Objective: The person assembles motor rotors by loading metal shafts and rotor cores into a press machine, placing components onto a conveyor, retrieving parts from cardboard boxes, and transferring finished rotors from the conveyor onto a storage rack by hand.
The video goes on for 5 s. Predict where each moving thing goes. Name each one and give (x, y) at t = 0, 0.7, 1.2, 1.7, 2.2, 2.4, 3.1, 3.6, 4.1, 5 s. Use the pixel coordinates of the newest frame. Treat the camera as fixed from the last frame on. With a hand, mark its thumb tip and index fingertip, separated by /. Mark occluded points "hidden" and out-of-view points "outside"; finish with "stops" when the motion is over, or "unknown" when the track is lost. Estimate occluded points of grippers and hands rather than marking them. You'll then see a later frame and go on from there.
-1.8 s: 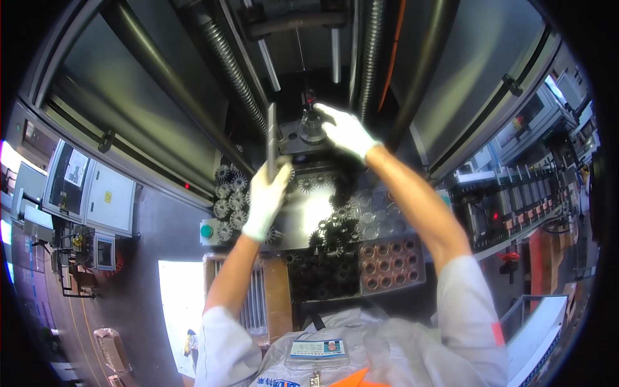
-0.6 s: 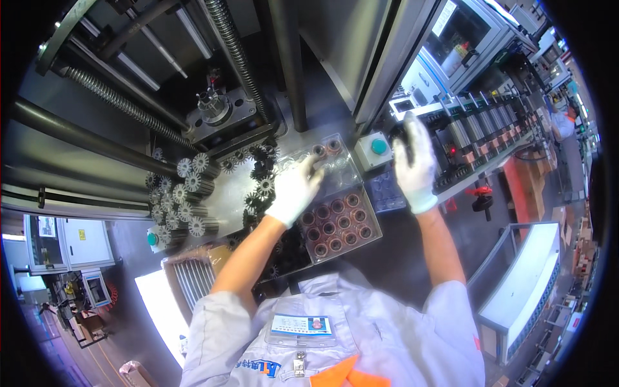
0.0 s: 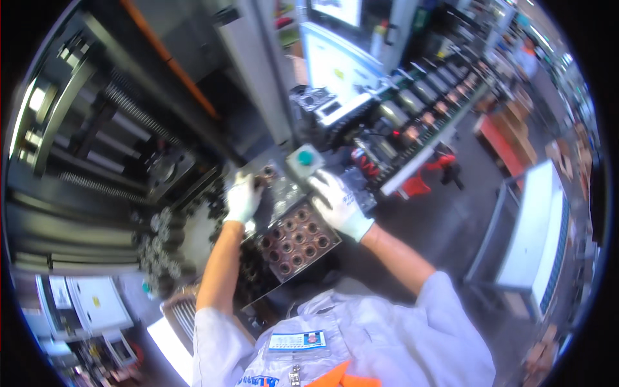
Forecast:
copper commutator: (257, 181) (296, 238) (324, 290) (263, 385) outside outside outside (239, 359) (230, 303) (177, 287)
slotted rotor core: hidden hidden hidden hidden (233, 374) (234, 375) outside (189, 308) (185, 246) (179, 257)
slotted rotor core: hidden hidden hidden hidden hidden hidden outside (182, 286) (187, 227) (176, 240)
left hand: (261, 187)/(254, 182) (295, 241)/(297, 237) (322, 292)/(325, 283) (267, 385)/(264, 378) outside outside outside (243, 360)/(238, 355) (233, 305)/(230, 302) (180, 290)/(182, 288)
right hand: (318, 201)/(312, 180) (420, 189)/(423, 177) (359, 242)/(350, 237) (268, 364)/(254, 369) (237, 370)/(244, 372) (241, 367)/(246, 371) outside (200, 309)/(191, 301) (194, 254)/(191, 242) (190, 216)/(181, 193)

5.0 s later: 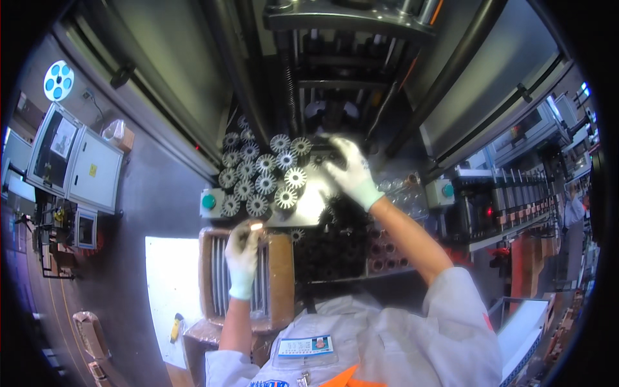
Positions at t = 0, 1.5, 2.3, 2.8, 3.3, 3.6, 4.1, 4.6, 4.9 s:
copper commutator: (256, 227) (323, 116) (331, 119) hidden hidden hidden hidden hidden hidden
slotted rotor core: (285, 197) (285, 197) (285, 197) (284, 200) (282, 204) (284, 192) (300, 166) (336, 74) (333, 99)
black plastic end insulator: hidden hidden hidden (334, 174) (353, 157) (362, 99) (346, 80) (339, 102) hidden
left hand: (255, 231)/(254, 230) (325, 120)/(319, 114) (205, 195)/(200, 181) (282, 215)/(282, 197) (282, 223)/(284, 211) (280, 213)/(272, 201) (303, 186)/(291, 173) (336, 88)/(332, 73) (336, 107)/(333, 94)
right hand: (327, 166)/(333, 140) (482, 201)/(493, 195) (342, 179)/(344, 172) (336, 183)/(335, 181) (343, 160)/(340, 155) (348, 106)/(345, 97) (345, 88)/(344, 75) (328, 182)/(326, 181) (340, 187)/(328, 174)

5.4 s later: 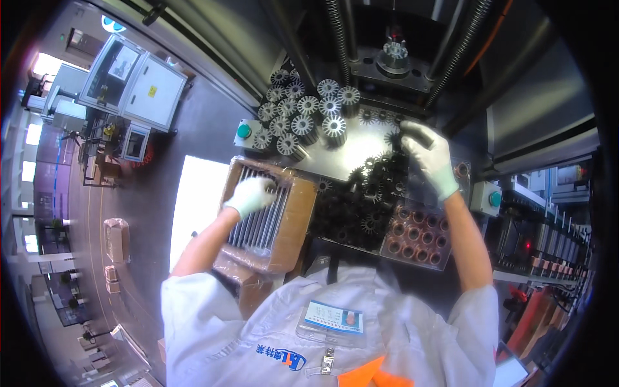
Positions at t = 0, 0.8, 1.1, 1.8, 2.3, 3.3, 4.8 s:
copper commutator: (463, 169) (463, 169) (463, 169) (463, 169) (463, 169) (459, 179) (410, 264)
black plastic end insulator: (416, 136) (406, 43) (407, 39) (393, 52) (380, 50) (380, 50) hidden
steel shaft: hidden (268, 206) (263, 206) (352, 66) outside outside hidden
clear plastic tray: (432, 182) (432, 182) (432, 182) (432, 182) (432, 182) (436, 193) (454, 232)
left hand: (276, 196)/(273, 188) (271, 231)/(270, 227) (265, 220)/(267, 215) (368, 86)/(367, 79) outside (457, 191)/(457, 181) (405, 272)/(401, 265)
right hand: (406, 137)/(402, 123) (404, 45)/(397, 38) (410, 45)/(397, 36) (407, 59)/(397, 45) (466, 217)/(465, 206) (455, 214)/(464, 207) (454, 251)/(462, 255)

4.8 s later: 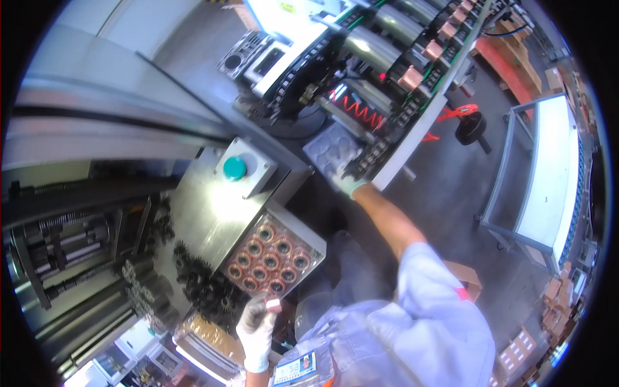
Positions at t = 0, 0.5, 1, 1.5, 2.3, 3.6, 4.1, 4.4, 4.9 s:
copper commutator: (274, 306) (265, 315) (323, 282) (415, 219) hidden (416, 324) (278, 345) (211, 339) (146, 321)
clear plastic tray: (332, 152) (331, 165) stops
red air blow gun: (457, 112) (457, 112) (436, 104) (505, 77) (508, 8) (469, 92) (446, 116) stops
left hand: (284, 310)/(281, 302) (263, 316)/(263, 307) (317, 287)/(315, 275) (406, 226)/(397, 218) (462, 163)/(451, 162) (412, 319)/(403, 317) outside outside (154, 318)/(150, 315)
right hand: (354, 163)/(364, 152) (346, 198)/(348, 188) (435, 119)/(431, 99) (494, 94)/(493, 88) (501, 6)/(501, 9) (472, 96)/(466, 80) (375, 158)/(348, 123) (136, 264)/(111, 231) (95, 242)/(90, 219)

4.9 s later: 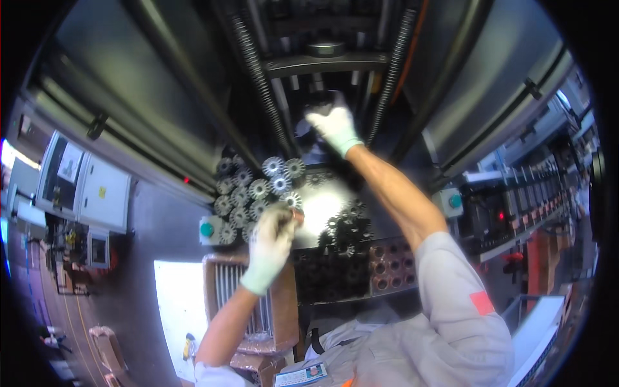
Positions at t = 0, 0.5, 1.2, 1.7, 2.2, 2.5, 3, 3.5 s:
copper commutator: (295, 218) (321, 134) (316, 134) (319, 135) hidden hidden hidden hidden
assembled motor rotor: (322, 106) (495, 200) (508, 200) (508, 200) (508, 200) (508, 200) hidden hidden
black plastic end insulator: hidden hidden hidden (344, 204) (333, 211) (343, 199) (324, 106) (317, 110)
slotted rotor core: (242, 219) (242, 219) (242, 219) (242, 219) (252, 236) (252, 243) (260, 229) (295, 144)
left hand: (293, 223)/(287, 218) (320, 138)/(318, 134) (319, 150)/(317, 135) (204, 244)/(200, 228) (253, 247)/(249, 231) (253, 252)/(253, 239) (265, 245)/(250, 236) (295, 159)/(280, 149)
right hand: (305, 119)/(317, 105) (478, 208)/(489, 201) (431, 238)/(432, 222) (345, 211)/(342, 197) (331, 216)/(330, 209) (341, 202)/(339, 198) (334, 106)/(325, 95) (336, 145)/(332, 134)

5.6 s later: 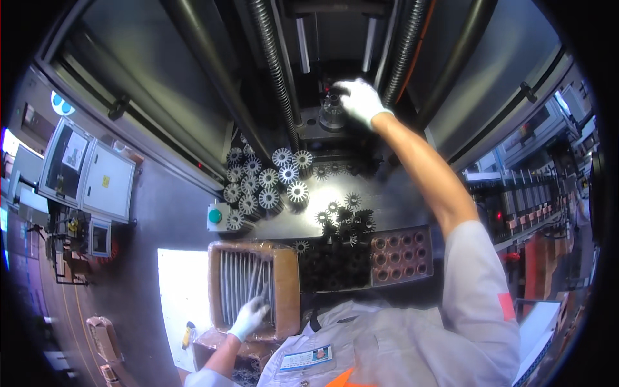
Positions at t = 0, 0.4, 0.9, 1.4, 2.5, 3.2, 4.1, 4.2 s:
steel shaft: (259, 283) (299, 138) (313, 29) (359, 50) hidden hidden hidden hidden
assembled motor rotor: hidden hidden hidden hidden hidden (570, 196) (556, 191) (557, 191)
assembled motor rotor: hidden hidden hidden hidden hidden (580, 201) (575, 187) (574, 186)
left hand: (266, 308)/(263, 301) (312, 159)/(303, 151) (327, 29)/(323, 39) (360, 123)/(348, 95) (498, 327)/(497, 324) (560, 260)/(552, 251) (557, 187)/(553, 187) (558, 187)/(553, 188)
right hand: (346, 96)/(337, 84) (355, 112)/(349, 92) (444, 250)/(442, 240) (491, 185)/(500, 168) (480, 320)/(479, 315) (533, 286)/(532, 283) (566, 185)/(562, 186) (565, 184)/(562, 187)

